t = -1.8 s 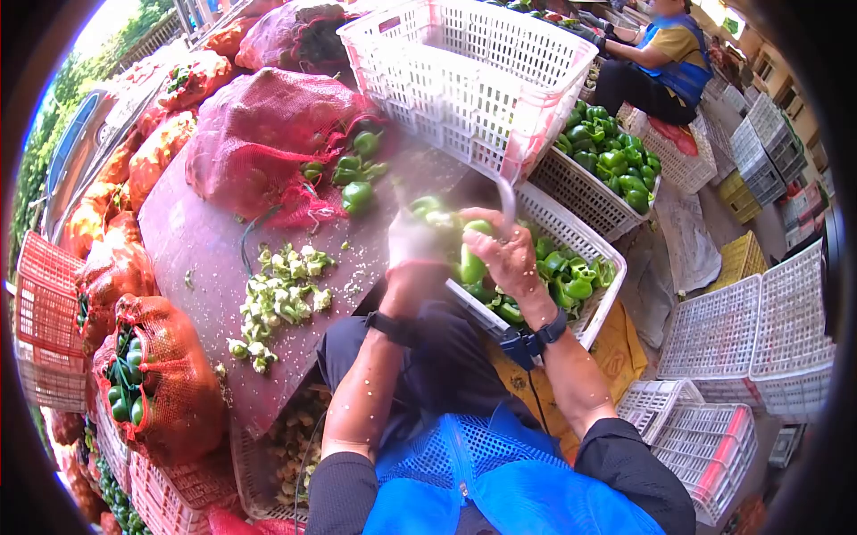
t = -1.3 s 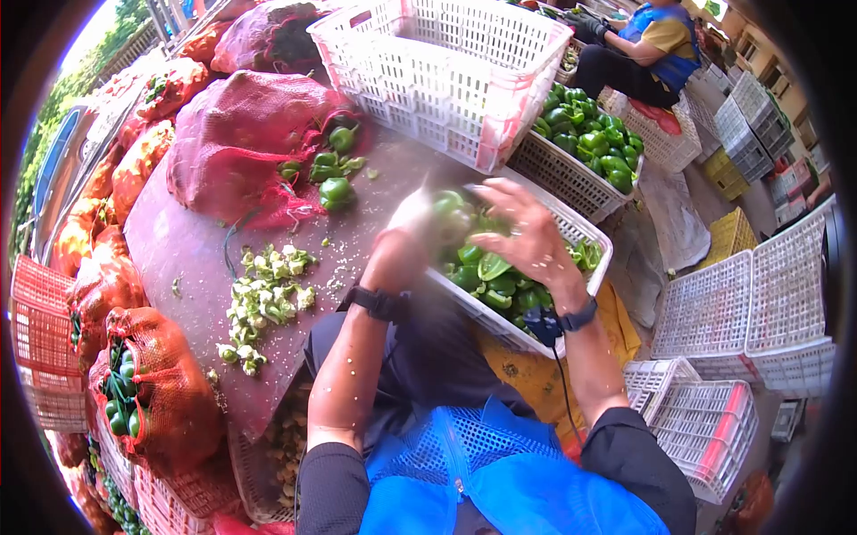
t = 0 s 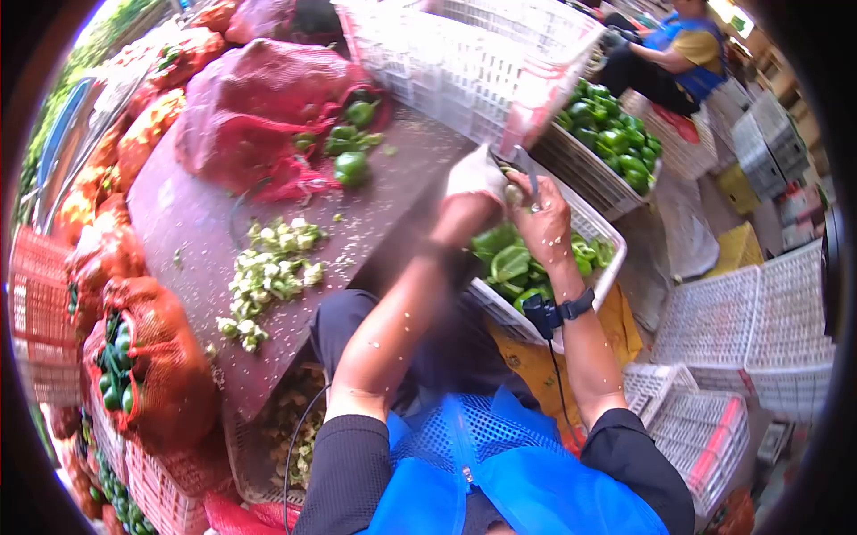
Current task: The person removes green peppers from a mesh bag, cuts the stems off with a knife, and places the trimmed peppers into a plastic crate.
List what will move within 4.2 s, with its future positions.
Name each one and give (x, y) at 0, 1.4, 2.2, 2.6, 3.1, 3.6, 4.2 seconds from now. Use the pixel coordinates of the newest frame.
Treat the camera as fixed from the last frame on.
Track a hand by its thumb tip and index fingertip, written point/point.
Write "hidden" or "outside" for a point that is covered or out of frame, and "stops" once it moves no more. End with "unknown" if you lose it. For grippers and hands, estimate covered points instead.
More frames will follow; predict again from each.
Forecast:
curved knife: (532, 182) (453, 156) (534, 175) (521, 187) (547, 166) (531, 173) (495, 168)
green pepper: (351, 169) (422, 166) (486, 182) (493, 180) (524, 193) (492, 200) hidden
left hand: (508, 164)/(495, 157) (411, 159)/(388, 141) (469, 169)/(461, 168) (491, 161)/(474, 153) (506, 185)/(505, 161) (461, 174)/(463, 179) (239, 266)/(233, 259)
right hand: (508, 202)/(512, 171) (426, 183)/(432, 147) (484, 190)/(483, 169) (493, 186)/(501, 167) (516, 203)/(517, 181) (493, 207)/(487, 190) (485, 198)/(495, 181)

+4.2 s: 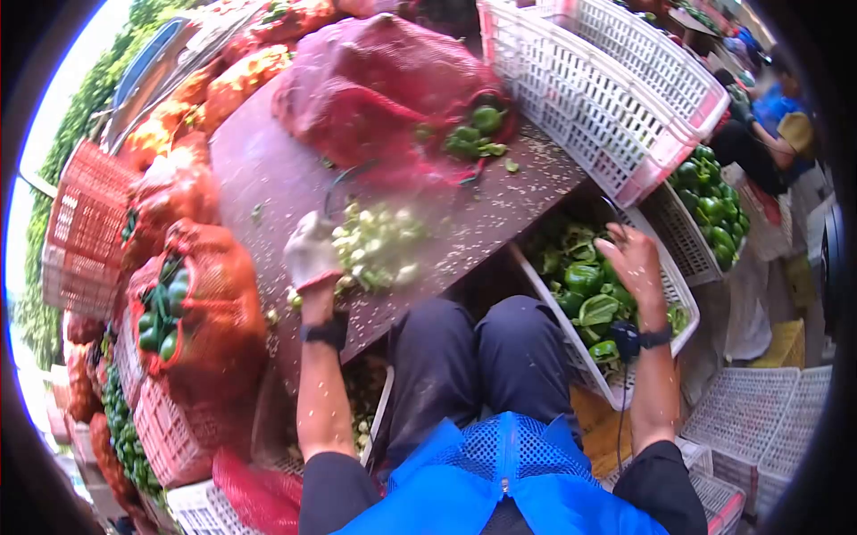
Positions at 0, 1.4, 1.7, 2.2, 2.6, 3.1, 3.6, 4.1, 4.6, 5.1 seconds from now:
curved knife: (616, 217) (488, 102) (508, 155) (494, 210) (518, 211) (553, 213) (591, 217) (600, 225) (585, 223) (554, 194)
green pepper: (486, 119) (482, 120) (481, 186) (471, 207) (453, 198) (503, 223) (516, 228) (533, 235) (543, 232) hidden
left hand: (330, 243)/(325, 235) (360, 267)/(355, 253) (454, 174)/(455, 167) (451, 188)/(448, 176) (383, 165)/(417, 168) (479, 225)/(456, 194) (487, 204)/(494, 210) (529, 239)/(520, 232) (554, 250)/(524, 227) (521, 208)/(523, 193)
right hand: (601, 244)/(612, 228) (484, 126)/(486, 106) (498, 192)/(485, 153) (498, 236)/(497, 248) (522, 258)/(519, 248) (507, 238)/(507, 199) (541, 256)/(533, 228) (580, 272)/(599, 224) (566, 241)/(576, 226) (531, 212)/(527, 189)

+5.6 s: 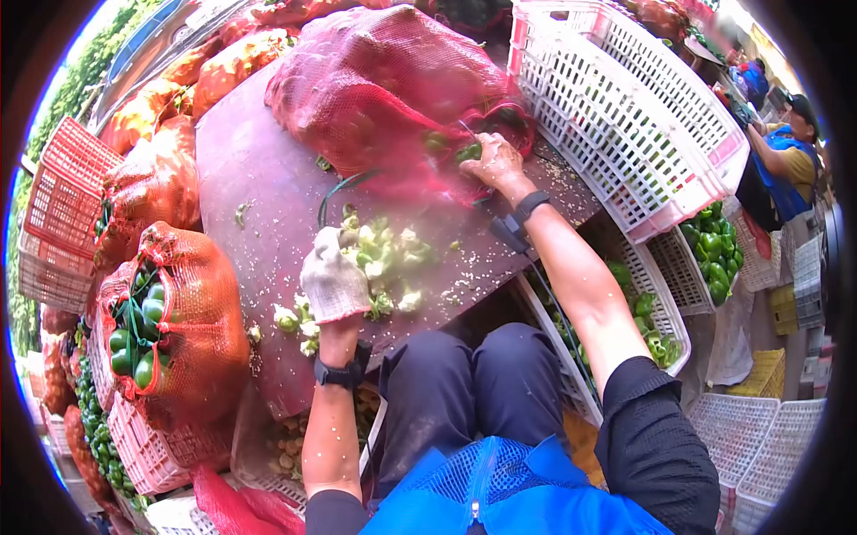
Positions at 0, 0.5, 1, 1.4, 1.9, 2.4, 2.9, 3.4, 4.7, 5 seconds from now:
curved knife: (470, 132) (526, 170) (506, 218) (507, 220) (540, 185) hidden hidden hidden (417, 243) (388, 261)
green pepper: (469, 154) (492, 180) (464, 235) (500, 233) (513, 213) (525, 200) (591, 200) (674, 259) hidden hidden
left hand: (354, 289)/(350, 274) (472, 182)/(476, 177) (480, 235)/(480, 237) (475, 230)/(467, 212) (502, 224)/(485, 203) (519, 209)/(501, 202) (569, 199)/(565, 193) (643, 261)/(639, 248) (348, 229)/(357, 206) (361, 256)/(373, 241)
right hand: (460, 165)/(477, 133) (485, 201)/(512, 168) (505, 274)/(499, 218) (511, 270)/(490, 236) (523, 236)/(513, 206) (537, 218)/(536, 200) (580, 213)/(586, 192) (674, 263)/(670, 245) (428, 293)/(419, 222) (403, 307)/(381, 241)

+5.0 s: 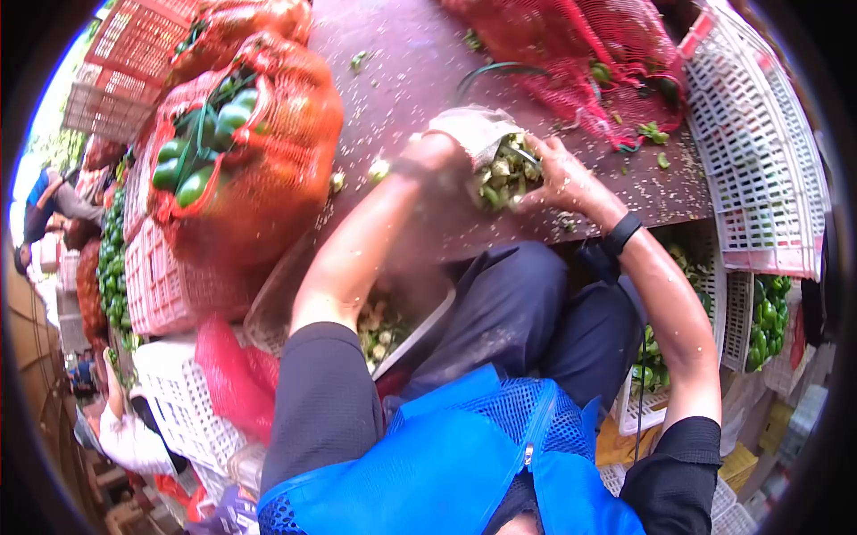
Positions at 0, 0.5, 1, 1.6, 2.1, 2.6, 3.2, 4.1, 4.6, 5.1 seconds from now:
curved knife: (526, 156) (466, 185) (404, 217) (565, 78) hidden hidden (625, 161) (671, 142) (678, 79) (656, 88)
pink-red mesh bag of peppers: (583, 53) (583, 53) (583, 53) (583, 53) (583, 53) (584, 4) (595, 20) (605, 3) outside (540, 13)
pile of pepper stems and cores: (502, 171) (339, 270) (357, 327) stops
left hand: (499, 140)/(516, 131) (316, 280)/(323, 261) (350, 241)/(362, 223) (387, 338)/(388, 331) (364, 288)/(362, 281) (455, 141)/(463, 143) outside outside (619, 46)/(636, 53) outside
right hand: (524, 209)/(524, 135) (377, 298)/(369, 290) (414, 246)/(427, 233) (538, 110)/(535, 101) (566, 171)/(567, 162) (573, 104)/(573, 102) (606, 190)/(609, 190) (651, 159)/(647, 154) (664, 68)/(655, 94) (634, 79)/(634, 98)

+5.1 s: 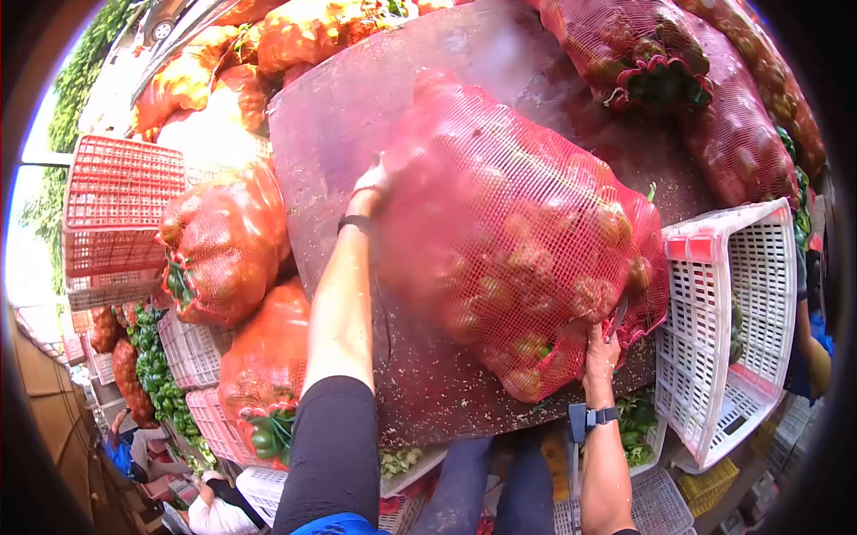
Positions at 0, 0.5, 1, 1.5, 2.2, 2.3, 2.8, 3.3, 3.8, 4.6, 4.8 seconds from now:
curved knife: (617, 316) (625, 313) hidden hidden (602, 437) (638, 468) (686, 414) (741, 316) (643, 464) outside outside
pink-red mesh bag of peppers: (516, 241) (510, 243) (505, 298) (585, 332) (647, 387) (701, 461) (637, 418) (680, 261) (601, 234) (592, 201) (578, 233)
left hand: (388, 170)/(376, 163) (383, 199)/(387, 191) (348, 299)/(365, 304) outside/(493, 464) unknown
right hand: (594, 321)/(596, 316) (604, 319)/(602, 313) (653, 355)/(641, 358) (640, 366)/(620, 374) (606, 429)/(568, 414) (644, 459)/(599, 443) (697, 411)/(672, 389) (732, 313)/(683, 302) (622, 473)/(614, 470) outside outside

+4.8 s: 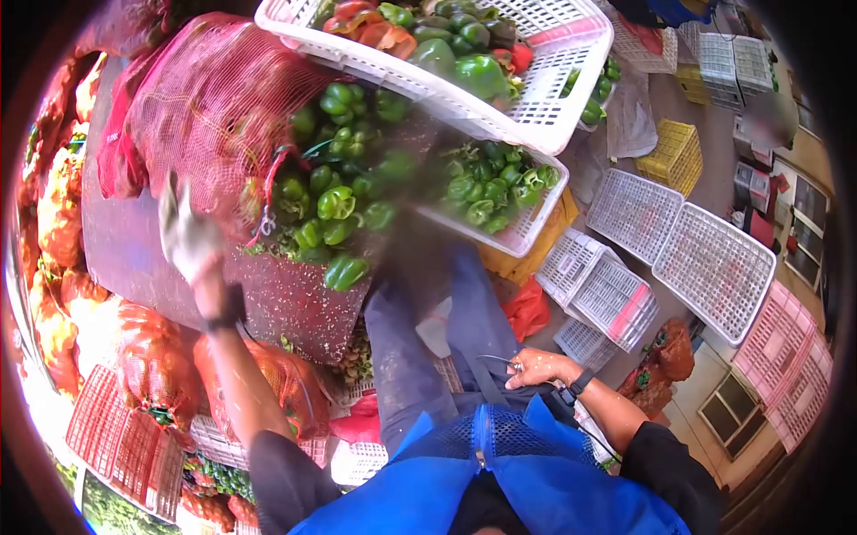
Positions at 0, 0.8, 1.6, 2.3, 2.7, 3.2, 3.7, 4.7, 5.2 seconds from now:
curved knife: (499, 360) (421, 167) (455, 200) (486, 231) (482, 234) (489, 214) (500, 238) (532, 197) (484, 202)
green pepper: (396, 169) (396, 169) (448, 202) (448, 201) (420, 178) (441, 190) (455, 213) (470, 191) (462, 185)
large green pepper: (345, 272) (349, 268) (357, 279) (365, 290) stops
left hand: (194, 204)/(184, 169) (331, 283)/(325, 266) (449, 252)/(454, 246) (444, 213)/(437, 209) (446, 201)/(438, 192) (413, 200)/(431, 191) (462, 237)/(462, 227) (471, 207)/(463, 202) (471, 209)/(474, 195)
right hand: (508, 387)/(514, 374) (425, 200)/(425, 166) (460, 202)/(439, 199) (494, 246)/(478, 243) (489, 245)/(485, 249) (459, 241)/(468, 209) (475, 258)/(476, 243) (499, 217)/(495, 200) (480, 218)/(481, 206)

